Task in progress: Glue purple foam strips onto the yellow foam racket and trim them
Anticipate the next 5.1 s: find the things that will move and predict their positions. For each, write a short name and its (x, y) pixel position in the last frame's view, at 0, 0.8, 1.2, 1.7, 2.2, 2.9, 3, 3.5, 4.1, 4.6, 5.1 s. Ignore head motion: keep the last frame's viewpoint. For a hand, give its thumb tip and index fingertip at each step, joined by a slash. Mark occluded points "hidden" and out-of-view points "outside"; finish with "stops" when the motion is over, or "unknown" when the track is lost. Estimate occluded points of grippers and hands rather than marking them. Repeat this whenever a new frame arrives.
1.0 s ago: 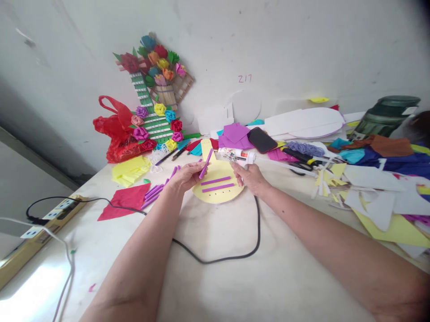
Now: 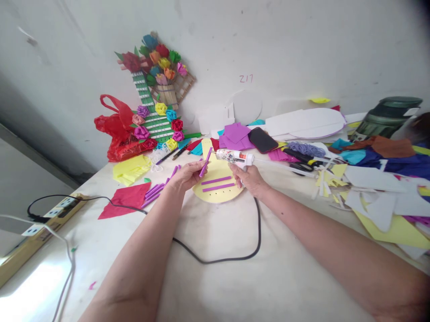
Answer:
right hand: (229, 164)/(235, 174) (228, 167)/(232, 175) (226, 169)/(229, 176) (225, 169)/(229, 174) (227, 167)/(232, 174) (226, 168)/(231, 176) (227, 167)/(232, 176) (224, 172)/(230, 178) stops

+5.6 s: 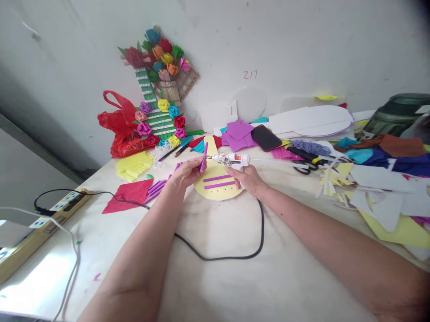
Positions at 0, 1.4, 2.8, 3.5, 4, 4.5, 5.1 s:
right hand: (225, 169)/(232, 177) (223, 171)/(233, 181) (221, 177)/(228, 182) (222, 173)/(229, 178) (222, 174)/(230, 181) (222, 173)/(229, 179) (221, 177)/(227, 181)

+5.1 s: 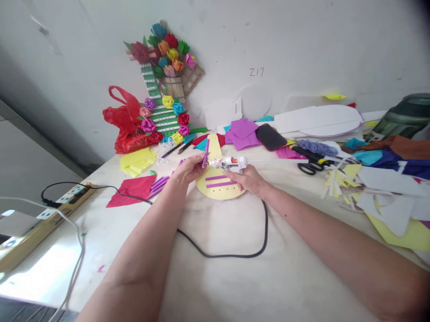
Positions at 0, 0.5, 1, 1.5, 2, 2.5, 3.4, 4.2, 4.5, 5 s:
white hot glue gun: (230, 163) (230, 163) (231, 163) (235, 160) (260, 147) (261, 148) (257, 149) (257, 149) (257, 149) (247, 151)
purple foam strip: (206, 154) (205, 153) (206, 153) (208, 155) (213, 157) (220, 165) (220, 169) stops
left hand: (205, 157)/(207, 153) (204, 156)/(206, 153) (204, 157)/(208, 153) (206, 157)/(209, 155) (214, 160)/(213, 159) (216, 168)/(219, 167) stops
right hand: (225, 174)/(230, 179) (225, 175)/(229, 179) (224, 175)/(232, 181) (227, 169)/(232, 176) (250, 150)/(250, 158) (248, 154)/(250, 156) (245, 155)/(246, 157) (245, 155)/(245, 157) (245, 156)/(245, 157) (238, 160)/(238, 160)

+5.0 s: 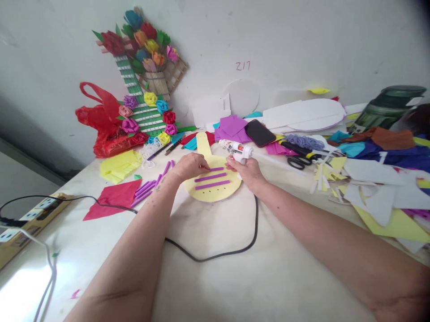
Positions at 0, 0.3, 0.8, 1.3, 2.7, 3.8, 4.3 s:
left hand: (207, 170)/(209, 171) (207, 170)/(208, 170) (207, 170)/(208, 171) (200, 163)/(204, 164) unknown

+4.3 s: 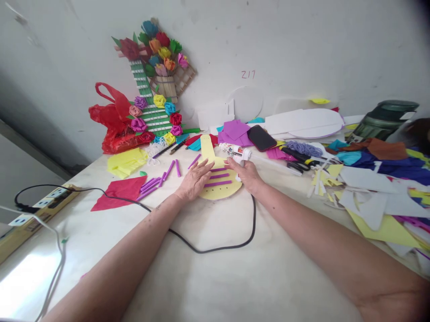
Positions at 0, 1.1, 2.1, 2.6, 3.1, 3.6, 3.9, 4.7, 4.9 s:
white hot glue gun: (234, 151) (244, 149) (242, 149) (237, 151) (236, 152) (235, 152) (235, 152) stops
left hand: (210, 173)/(215, 164) (220, 172)/(227, 163) (198, 162)/(197, 151) (196, 166)/(198, 156) (194, 170)/(196, 159) (194, 170)/(195, 160) (198, 167)/(195, 158) (206, 167)/(198, 156) (206, 168)/(198, 156)

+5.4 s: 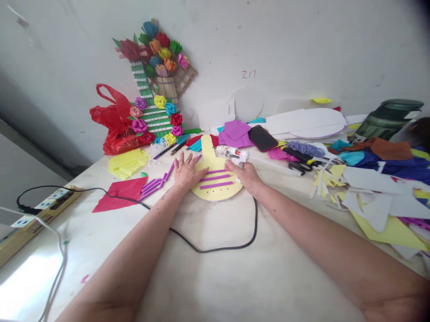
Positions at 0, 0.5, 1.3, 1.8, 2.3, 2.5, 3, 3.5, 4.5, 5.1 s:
white hot glue gun: (233, 154) (242, 151) (238, 153) (236, 154) (236, 158) (237, 160) (235, 163) stops
purple foam strip: (198, 159) (198, 159) (192, 157) (203, 155) (201, 172) (199, 173) (196, 177) (200, 176) (200, 180) (200, 182)
left hand: (205, 166)/(197, 156) (184, 154)/(183, 157) (191, 161)/(190, 161) (206, 156)/(202, 154) (204, 169)/(204, 167) (203, 171)/(203, 168) (199, 172)/(199, 166) (202, 172)/(202, 168) (202, 174)/(204, 172) (203, 174)/(205, 172)

